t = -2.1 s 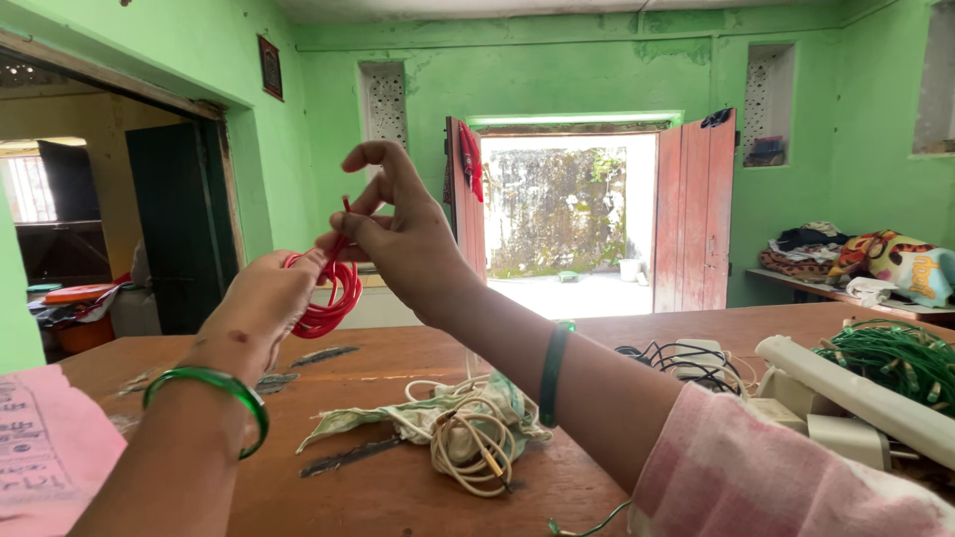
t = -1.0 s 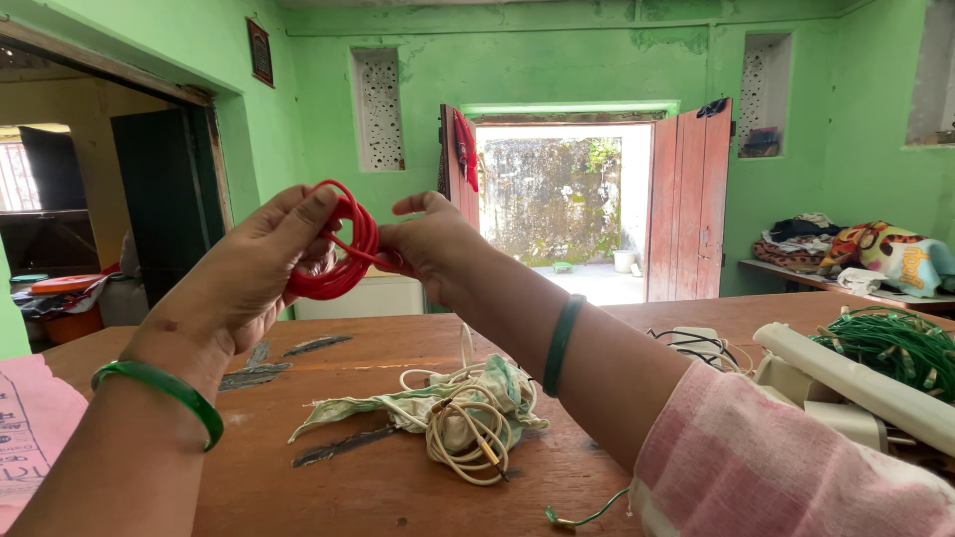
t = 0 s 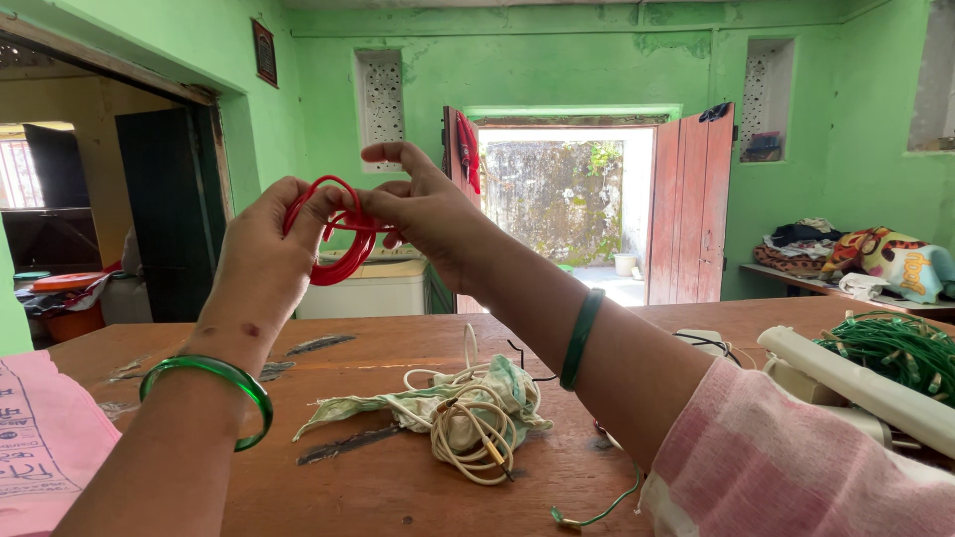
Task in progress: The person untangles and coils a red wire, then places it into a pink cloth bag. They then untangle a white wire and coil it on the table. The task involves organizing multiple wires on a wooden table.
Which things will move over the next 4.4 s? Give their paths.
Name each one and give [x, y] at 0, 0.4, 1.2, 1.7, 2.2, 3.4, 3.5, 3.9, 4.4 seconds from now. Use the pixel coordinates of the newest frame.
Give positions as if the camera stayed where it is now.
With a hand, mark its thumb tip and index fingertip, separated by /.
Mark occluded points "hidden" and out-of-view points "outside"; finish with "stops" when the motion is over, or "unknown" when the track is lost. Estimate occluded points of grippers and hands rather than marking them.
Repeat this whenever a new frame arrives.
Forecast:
red wire coil: [336, 236] [343, 238] [371, 237] [377, 240] [403, 210] [352, 228] [350, 233] [360, 242] [345, 273]
left hand: [339, 192]/[332, 214] [345, 191]/[342, 205] [364, 231]/[347, 239] [365, 231]/[354, 238] [314, 203]/[324, 223] [287, 217]/[275, 230] [283, 224]/[288, 241] [297, 240]/[312, 249] [328, 225]/[328, 261]
right hand: [354, 197]/[370, 163] [363, 208]/[357, 153] [388, 203]/[403, 184] [383, 212]/[398, 177] [430, 202]/[441, 187] [377, 215]/[391, 207] [377, 219]/[389, 211] [390, 227]/[390, 212] [361, 255]/[356, 236]

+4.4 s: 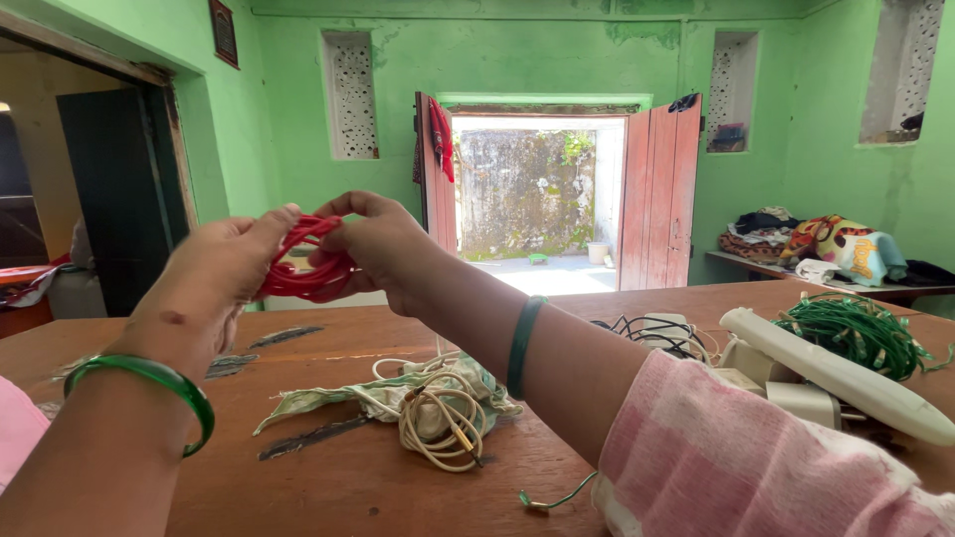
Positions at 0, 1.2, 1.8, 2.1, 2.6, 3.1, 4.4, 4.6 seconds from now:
red wire coil: [307, 260] [296, 257] [318, 269] [335, 274] [314, 263] [310, 266] [278, 265] [265, 272]
left hand: [288, 208]/[289, 247] [274, 238]/[275, 235] [318, 219]/[324, 272] [354, 247]/[350, 273] [320, 238]/[311, 262] [319, 256]/[309, 266] [266, 216]/[275, 258] [257, 224]/[272, 252]
right hand: [324, 240]/[319, 220] [316, 230]/[296, 218] [334, 242]/[330, 229] [335, 247]/[337, 229] [324, 236]/[324, 219] [320, 238]/[324, 230] [282, 254]/[313, 206] [272, 258]/[307, 217]

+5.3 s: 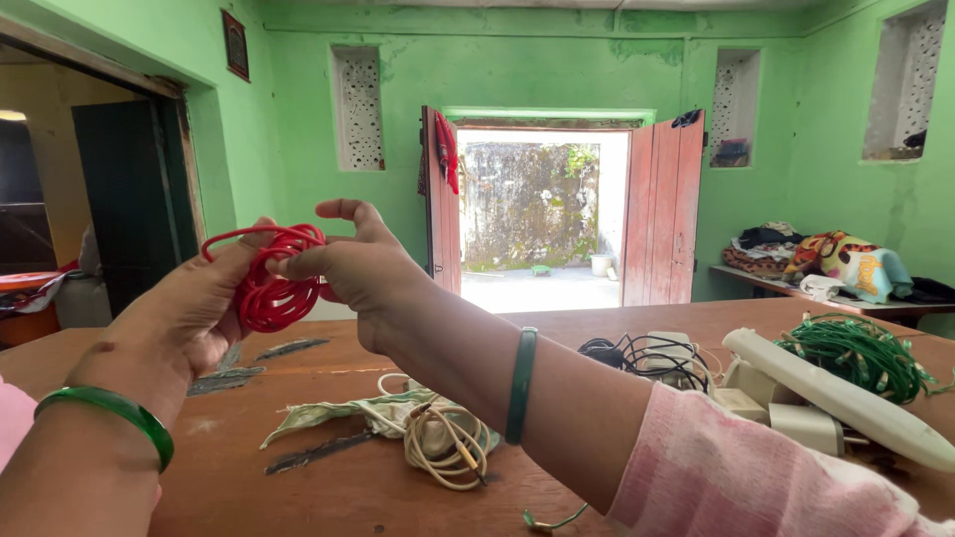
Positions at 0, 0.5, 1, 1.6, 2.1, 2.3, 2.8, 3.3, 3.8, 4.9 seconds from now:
red wire coil: [279, 277] [300, 287] [350, 309] [331, 283] [310, 279] [313, 283] [329, 268] [360, 266] [356, 270] [349, 320]
left hand: [267, 233]/[276, 242] [290, 234]/[301, 264] [357, 277]/[369, 278] [334, 271]/[324, 256] [322, 257]/[324, 262] [307, 238]/[316, 259] [312, 209]/[274, 201] [343, 254]/[346, 249] [374, 253]/[362, 245] [324, 258]/[350, 303]
right hand: [276, 267]/[318, 211] [309, 264]/[342, 230] [367, 300]/[392, 263] [346, 274]/[353, 221] [342, 264]/[351, 210] [342, 266]/[336, 221] [354, 251]/[369, 217] [384, 248]/[389, 243] [376, 223]/[369, 227] [378, 286]/[370, 282]

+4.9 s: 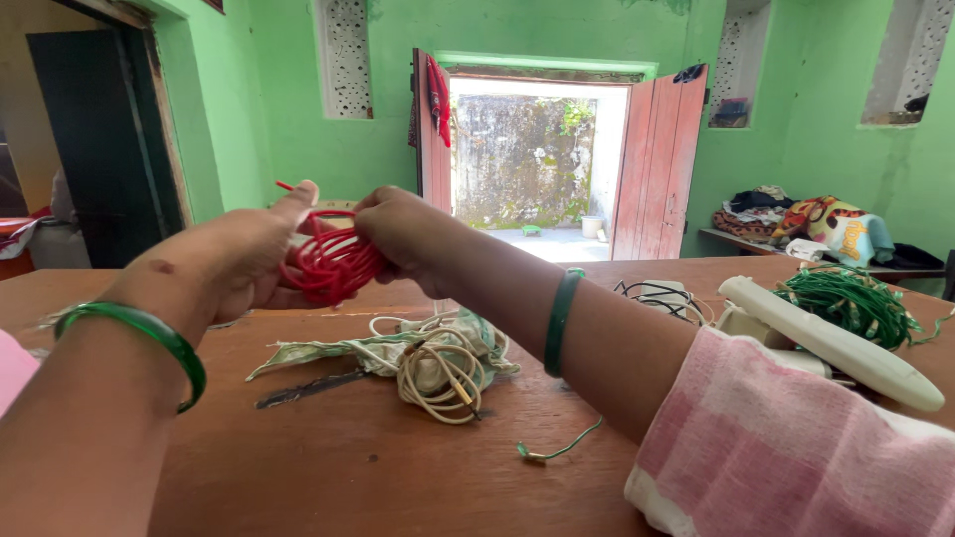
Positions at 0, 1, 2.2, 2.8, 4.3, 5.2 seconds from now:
red wire coil: [331, 260] [220, 213] outside outside outside outside
pink cloth bag: [13, 367] [13, 367] [13, 367] outside outside outside
left hand: [305, 191]/[333, 242] [184, 172]/[225, 203] outside outside outside outside
right hand: [363, 226]/[354, 222] [233, 186]/[263, 180] outside outside outside outside

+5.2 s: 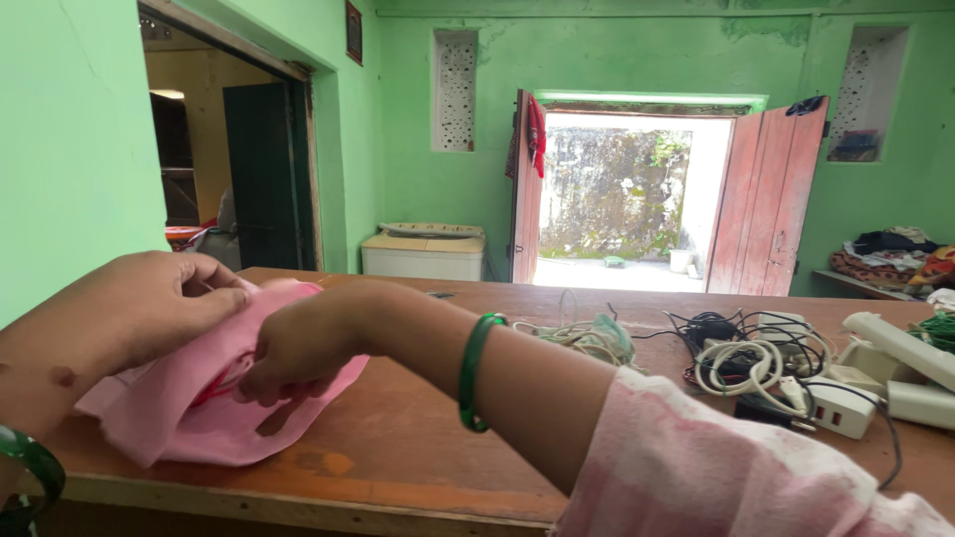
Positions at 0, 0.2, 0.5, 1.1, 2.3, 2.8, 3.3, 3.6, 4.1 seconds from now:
pink cloth bag: [209, 379] [278, 375] [278, 375] [278, 375] hidden hidden hidden hidden hidden
off-white wire with gold tip: [585, 345] [585, 345] [585, 345] [585, 345] [565, 295] [592, 268] [584, 276] [591, 265] [601, 241]
pale green and white rag: [582, 336] [582, 336] [582, 336] [582, 336] [639, 225] [609, 240] [590, 328] [586, 334] [611, 303]
left hand: [240, 299]/[223, 303] [303, 259]/[293, 264] [407, 252]/[398, 262] [595, 288]/[575, 291] [554, 279]/[529, 273] [564, 283]/[571, 256] [551, 246]/[556, 253] [562, 238]/[564, 239] [571, 244]/[568, 247]
right hand: [242, 400]/[274, 407] [311, 359]/[311, 337] [417, 346]/[395, 324] [611, 357]/[587, 344] [667, 234]/[673, 231] [598, 278]/[604, 229] [574, 270]/[574, 248] [579, 277]/[582, 238] [605, 250]/[602, 244]

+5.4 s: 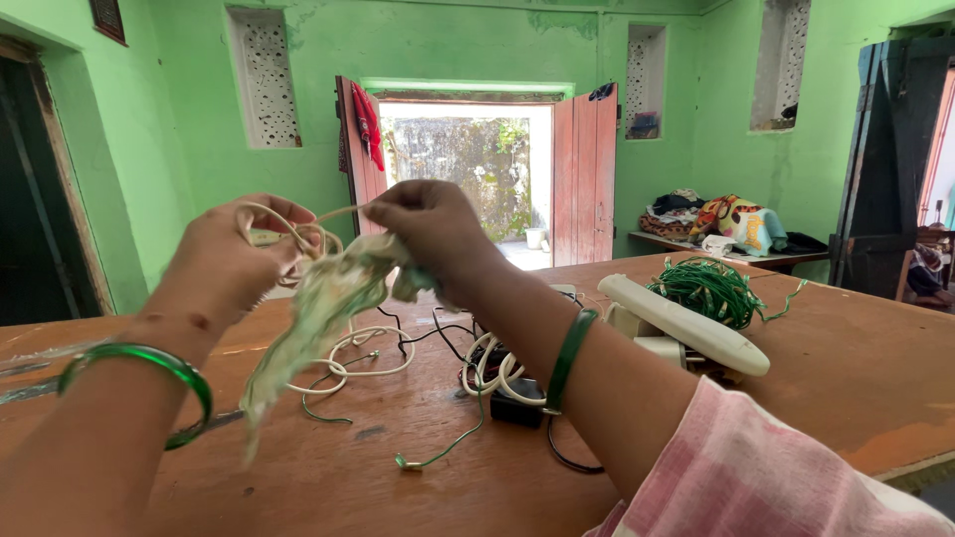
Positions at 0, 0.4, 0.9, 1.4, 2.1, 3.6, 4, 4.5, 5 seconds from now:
off-white wire with gold tip: [293, 239] [277, 191] [331, 246] [339, 249] [339, 251] [338, 298] [346, 184] [292, 128] [192, 174]
pale green and white rag: [328, 306] [402, 218] [381, 344] [373, 339] [361, 332] [394, 336] [387, 230] [366, 202] [456, 215]
left hand: [300, 237]/[307, 229] [186, 173]/[190, 173] [323, 219]/[329, 215] [321, 213]/[324, 217] [327, 240]/[334, 244] [358, 256]/[363, 262] [336, 164]/[345, 179] [247, 104]/[280, 138] [197, 130]/[231, 148]
right hand: [375, 207]/[371, 214] [454, 158]/[449, 165] [351, 270]/[343, 233] [363, 228]/[360, 233] [349, 231]/[361, 236] [354, 244]/[350, 240] [385, 131]/[373, 129] [373, 125]/[371, 122] [451, 157]/[425, 154]

